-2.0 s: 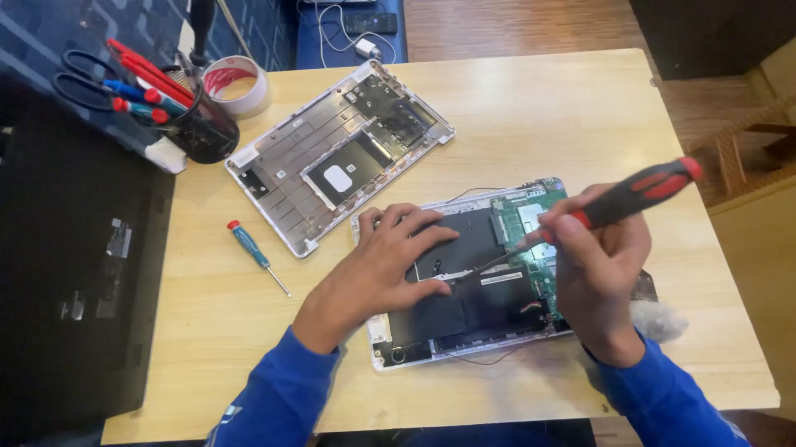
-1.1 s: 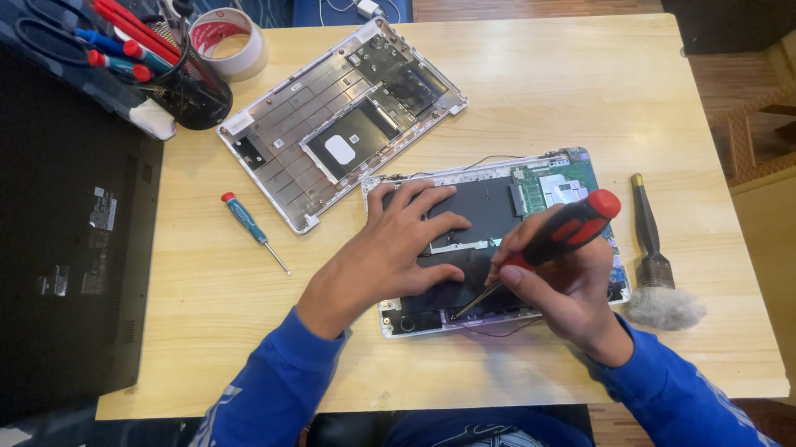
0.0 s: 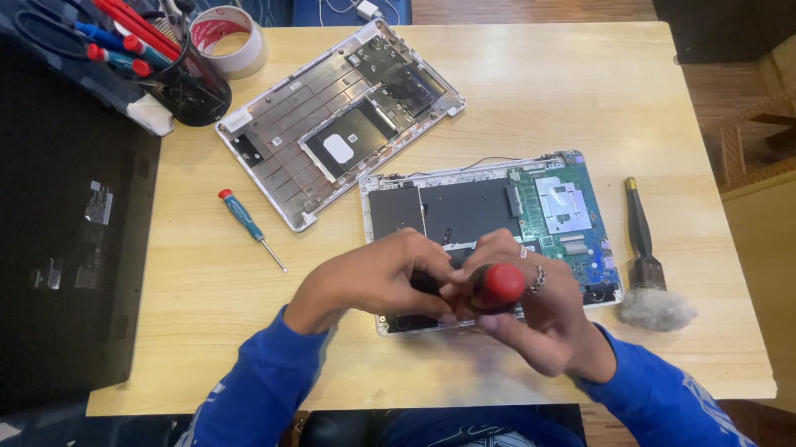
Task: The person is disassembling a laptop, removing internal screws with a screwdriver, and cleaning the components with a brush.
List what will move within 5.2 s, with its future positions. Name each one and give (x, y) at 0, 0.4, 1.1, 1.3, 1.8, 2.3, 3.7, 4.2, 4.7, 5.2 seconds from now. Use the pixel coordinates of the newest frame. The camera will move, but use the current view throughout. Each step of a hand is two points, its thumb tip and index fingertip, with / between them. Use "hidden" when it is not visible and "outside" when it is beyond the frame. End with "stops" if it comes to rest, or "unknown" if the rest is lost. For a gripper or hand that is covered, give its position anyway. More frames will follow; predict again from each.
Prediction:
large red and black screwdriver: (488, 291) (496, 314) (509, 322) (503, 329) (514, 335) (535, 307) (642, 244) (632, 246) stops
black-handled brush with fluffy gray bristles: (645, 264) (645, 264) (645, 264) (645, 264) (645, 264) (645, 264) (645, 264) (636, 293) (542, 262) (485, 243)
left hand: (455, 320)/(462, 315) (456, 323)/(440, 314) (467, 329)/(454, 313) (457, 324)/(462, 327) (464, 328)/(457, 322) (470, 325)/(482, 316) (426, 197)/(419, 189) (425, 197)/(420, 189) (427, 195)/(422, 188) (427, 190)/(426, 177)
right hand: (481, 322)/(458, 286) (466, 344)/(463, 307) (456, 345)/(472, 319) (485, 320)/(448, 325) (458, 343)/(468, 328) (476, 338)/(522, 308) (617, 272)/(643, 263) (659, 285)/(668, 273) (526, 264)/(520, 242) (459, 248)/(453, 234)

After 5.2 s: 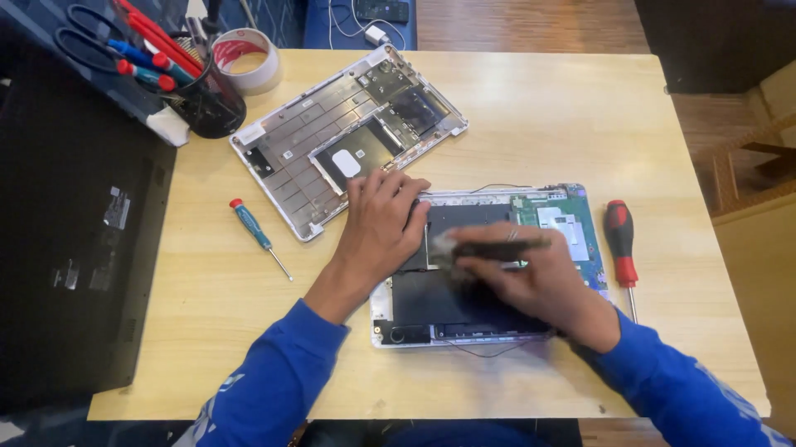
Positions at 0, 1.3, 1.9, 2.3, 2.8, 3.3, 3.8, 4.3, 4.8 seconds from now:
black-handled brush with fluffy gray bristles: (483, 250) (573, 193) (532, 222) (494, 184) (605, 196) (565, 295) (551, 307) (530, 299) (463, 332)
left hand: (428, 203)/(427, 191) (428, 208)/(429, 194) (422, 201)/(428, 195) (418, 200)/(426, 191) (424, 190)/(427, 188) (430, 199)/(427, 194) (445, 191)/(436, 187) (419, 183)/(436, 157) (416, 178)/(435, 155)
right hand: (458, 259)/(452, 245) (536, 192)/(542, 178) (515, 205)/(514, 196) (482, 236)/(488, 214) (584, 175)/(581, 216) (493, 247)/(510, 271) (471, 273)/(471, 271) (482, 240)/(483, 247) (429, 278)/(441, 294)

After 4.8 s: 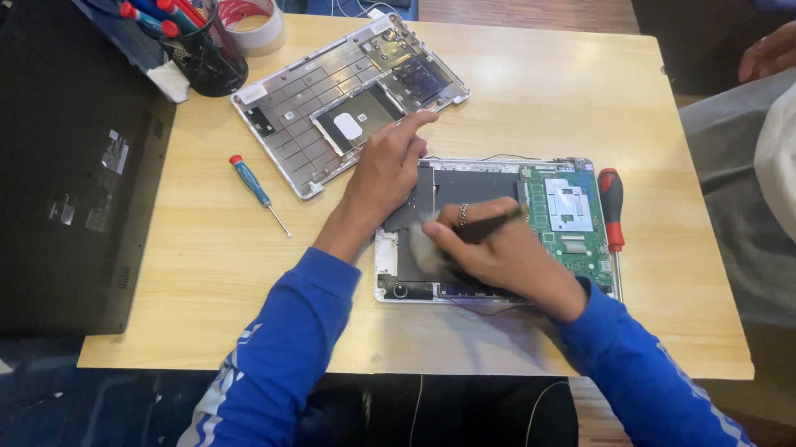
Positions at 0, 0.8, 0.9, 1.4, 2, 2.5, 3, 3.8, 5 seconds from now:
black-handled brush with fluffy gray bristles: (466, 232) (512, 193) (487, 215) (525, 173) (523, 190) (544, 165) (498, 197) (536, 179) (546, 179)
left hand: (418, 141)/(436, 117) (432, 150)/(438, 145) (433, 149)/(438, 147) (434, 153)/(435, 146) (450, 168)/(447, 159) stops
right hand: (428, 228)/(440, 247) (486, 180)/(507, 197) (449, 203)/(452, 218) (493, 187)/(515, 179) (509, 188)/(499, 170) (530, 164)/(527, 148) (469, 205)/(466, 192) (513, 179)/(511, 167) (522, 179)/(529, 169)

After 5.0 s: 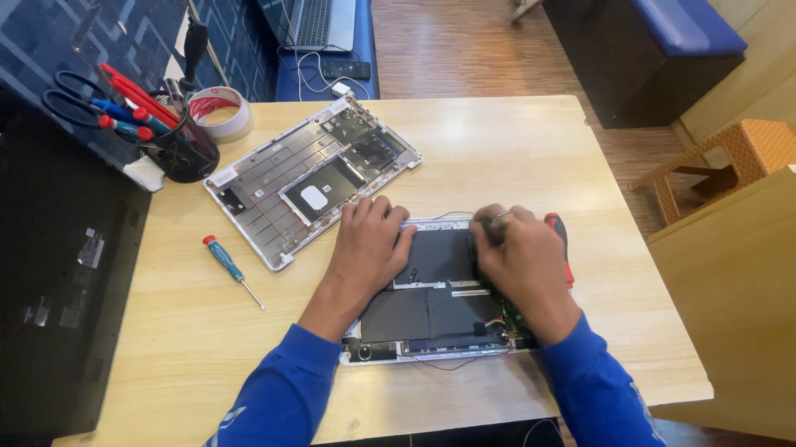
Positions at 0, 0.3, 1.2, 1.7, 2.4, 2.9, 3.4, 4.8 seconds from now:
black-handled brush with fluffy gray bristles: (495, 230) (471, 244) (517, 219) (502, 223) (520, 232) (511, 213) (531, 252) (537, 206)
left hand: (411, 227)/(406, 217) (405, 226)/(396, 218) (411, 225)/(397, 219) (409, 223)/(397, 219) (425, 214)/(416, 204) stops
right hand: (474, 231)/(479, 222) (444, 245)/(448, 237) (507, 219)/(505, 209) (487, 225)/(487, 216) (482, 206)/(490, 219) (474, 197)/(479, 205) (500, 251)/(500, 259) (500, 196)/(505, 220)

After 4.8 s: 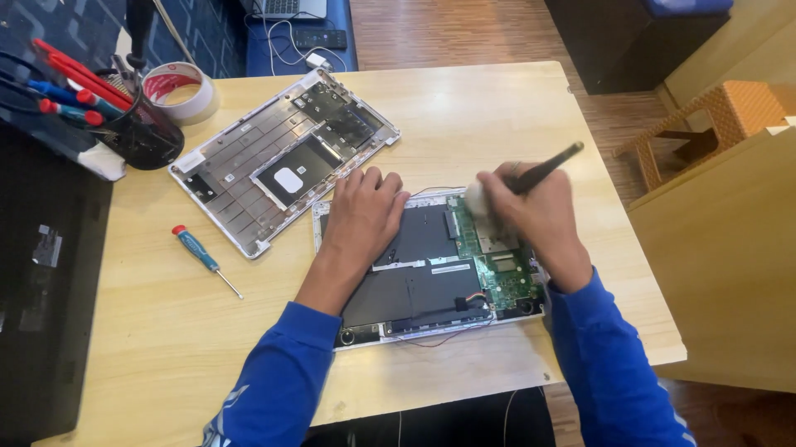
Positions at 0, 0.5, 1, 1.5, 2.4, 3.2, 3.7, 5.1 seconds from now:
black-handled brush with fluffy gray bristles: (517, 184) (483, 249) (485, 246) (492, 221) (478, 246) (481, 235) (483, 231) (485, 210)
left hand: (406, 195)/(396, 190) (406, 193)/(397, 188) (407, 195)/(397, 188) (407, 195)/(398, 188) (406, 192)/(397, 188) (406, 193)/(397, 188) (406, 194)/(397, 188) (392, 205)/(385, 198)
right hand: (481, 175)/(486, 200) (427, 286)/(442, 287) (433, 272)/(453, 284) (452, 214)/(470, 222) (425, 256)/(441, 272) (447, 220)/(465, 228) (453, 233)/(453, 214) (451, 213)/(457, 214)

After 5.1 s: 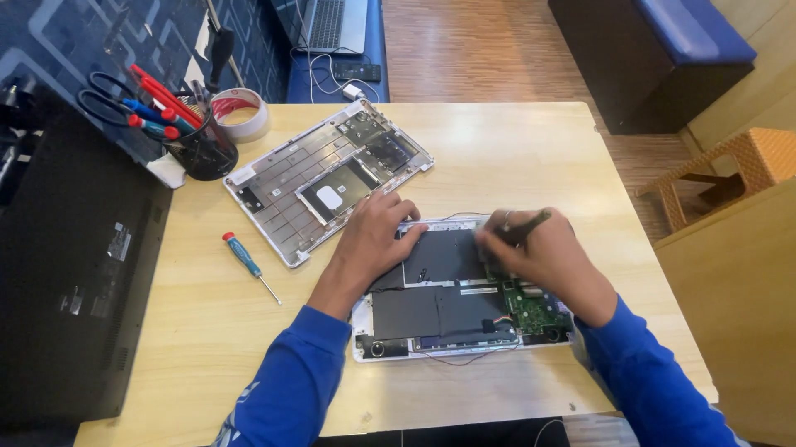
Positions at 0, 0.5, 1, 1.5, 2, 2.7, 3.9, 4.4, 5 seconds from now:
black-handled brush with fluffy gray bristles: (512, 236) (547, 216) (546, 227) (529, 264) (531, 260) (542, 248) (551, 256) (553, 245) (531, 243)
right hand: (480, 237)/(485, 238) (513, 206)/(519, 205) (501, 226)/(504, 229) (494, 274)/(510, 300) (482, 279)/(489, 281) (501, 253)/(505, 226) (511, 274)/(513, 270) (509, 234)/(522, 257) (495, 236)/(501, 233)

